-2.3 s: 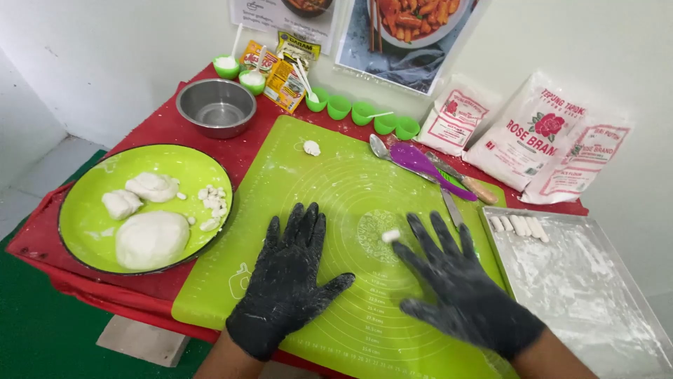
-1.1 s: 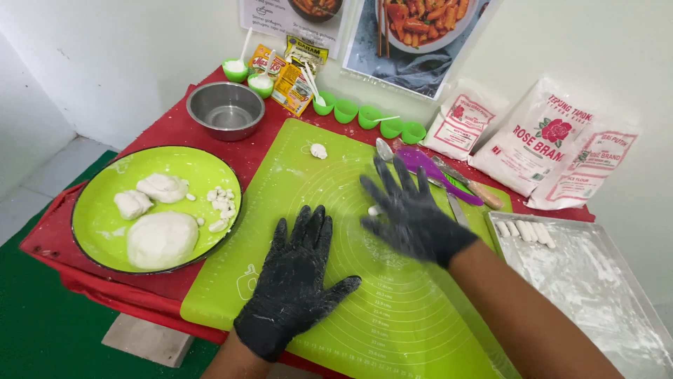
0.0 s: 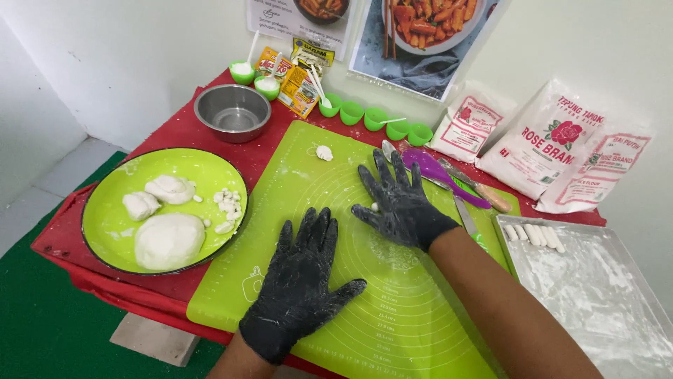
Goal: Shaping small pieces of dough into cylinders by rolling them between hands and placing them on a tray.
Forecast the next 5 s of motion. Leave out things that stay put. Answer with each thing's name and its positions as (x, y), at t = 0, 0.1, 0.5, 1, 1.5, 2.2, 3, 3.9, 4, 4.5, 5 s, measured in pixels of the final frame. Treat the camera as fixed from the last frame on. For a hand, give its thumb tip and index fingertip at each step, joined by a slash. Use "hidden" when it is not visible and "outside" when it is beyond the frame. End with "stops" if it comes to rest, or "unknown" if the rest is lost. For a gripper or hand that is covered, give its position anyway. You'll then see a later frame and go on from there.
small white dough cylinder: (376, 206) (375, 206) (395, 229) (392, 221) (389, 214) (414, 255) (392, 217) (408, 242) (404, 235) (408, 240) (411, 247)
right hand: (355, 207)/(360, 166) (353, 209)/(359, 165) (391, 288)/(392, 221) (394, 311)/(399, 244) (372, 227)/(374, 175) (434, 322)/(432, 252) (376, 225)/(379, 179) (408, 291)/(412, 232) (400, 273)/(404, 216) (376, 207)/(376, 164) (431, 312)/(419, 255)

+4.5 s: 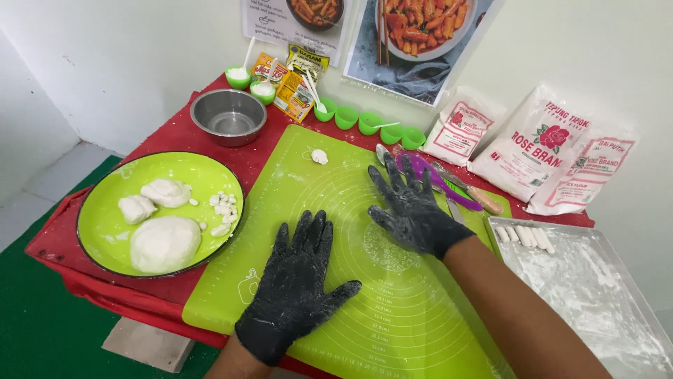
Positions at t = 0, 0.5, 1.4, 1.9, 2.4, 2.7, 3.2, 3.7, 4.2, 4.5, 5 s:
small white dough cylinder: (401, 241) (405, 247) (379, 210) (386, 221) (402, 245) (396, 234) (386, 217) (408, 251) (401, 250) (406, 252) (385, 236)
right hand: (370, 209)/(370, 167) (424, 311)/(412, 255) (363, 208)/(366, 168) (398, 252)/(386, 206) (417, 316)/(411, 253) (387, 271)/(387, 218) (370, 245)/(378, 194) (433, 280)/(428, 239) (412, 256)/(390, 243) (407, 259)/(391, 237) (384, 244)/(368, 225)

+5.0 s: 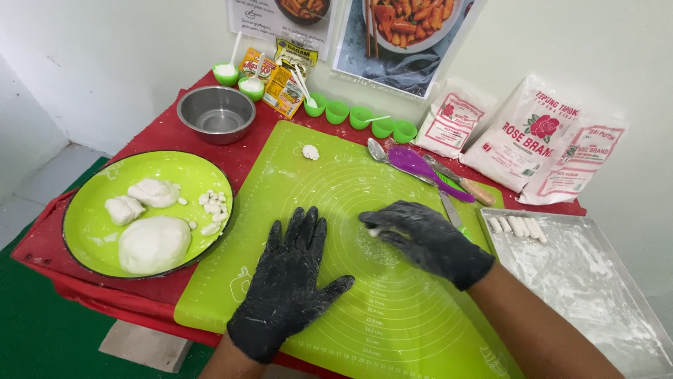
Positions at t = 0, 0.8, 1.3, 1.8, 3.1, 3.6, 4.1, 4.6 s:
small white dough cylinder: (376, 231) (363, 224) (351, 195) (370, 234) (351, 208) (371, 239) (347, 203) (371, 241)
right hand: (376, 238)/(360, 220) (359, 269)/(371, 212) (334, 192)/(346, 152) (380, 295)/(378, 233) (346, 246)/(351, 189) (377, 312)/(377, 244) (328, 206)/(336, 164) (372, 309)/(371, 243)

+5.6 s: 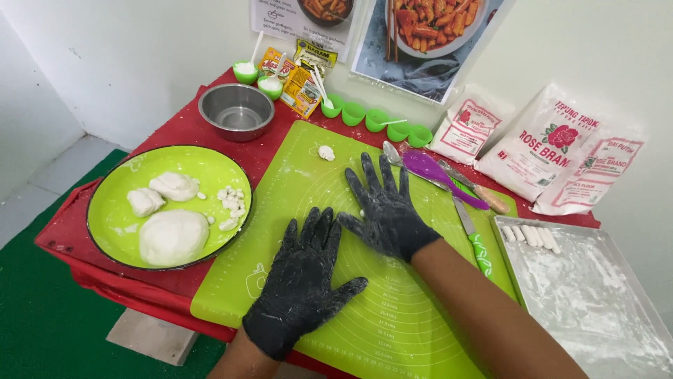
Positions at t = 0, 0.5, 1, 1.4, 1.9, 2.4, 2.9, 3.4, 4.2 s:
small white dough cylinder: (363, 213) (395, 256) (382, 247) (381, 239) (380, 230) (390, 254) (372, 215) (374, 212) (385, 238)
right hand: (340, 215)/(348, 169) (391, 331)/(391, 260) (376, 292)/(377, 230) (341, 199)/(346, 163) (372, 281)/(374, 218) (398, 325)/(402, 253) (358, 215)/(357, 176) (369, 235)/(371, 186) (385, 291)/(391, 230)

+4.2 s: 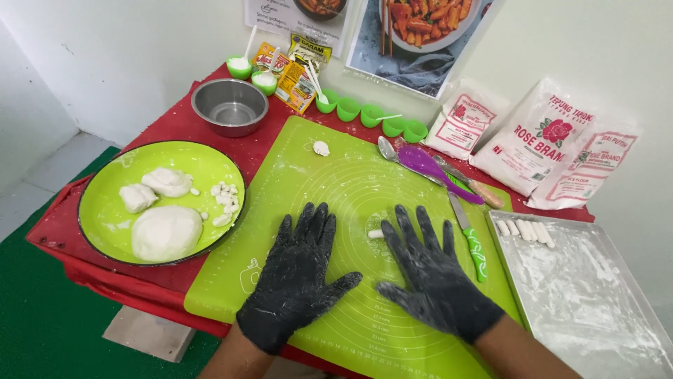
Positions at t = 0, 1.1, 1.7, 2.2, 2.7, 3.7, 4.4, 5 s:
small white dough cylinder: (379, 234) (387, 242) (377, 228) (368, 213) (389, 245) (371, 204) (378, 224) (369, 199)
right hand: (379, 286)/(385, 225) (389, 312)/(393, 247) (369, 269)/(381, 206) (353, 235)/(362, 184) (389, 317)/(396, 250) (377, 226)/(376, 184) (389, 276)/(391, 217) (360, 209)/(367, 166)

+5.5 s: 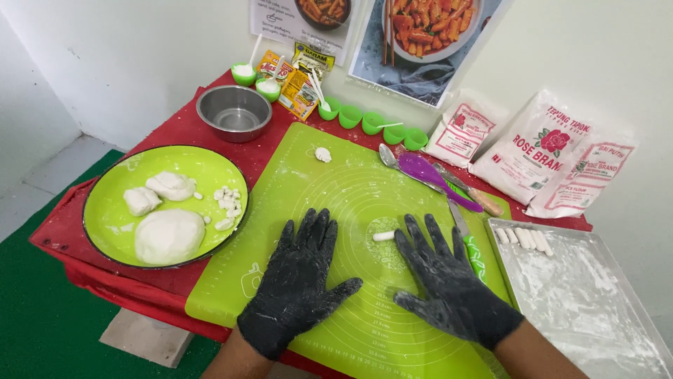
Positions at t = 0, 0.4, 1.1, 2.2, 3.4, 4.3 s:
small white dough cylinder: (385, 236) (387, 240) (375, 218) (386, 225) (370, 214) (387, 244)
right hand: (395, 296)/(398, 234) (386, 305)/(390, 242) (363, 239)/(374, 189) (401, 205)/(388, 180) (357, 236)/(361, 189) (389, 290)/(391, 236)

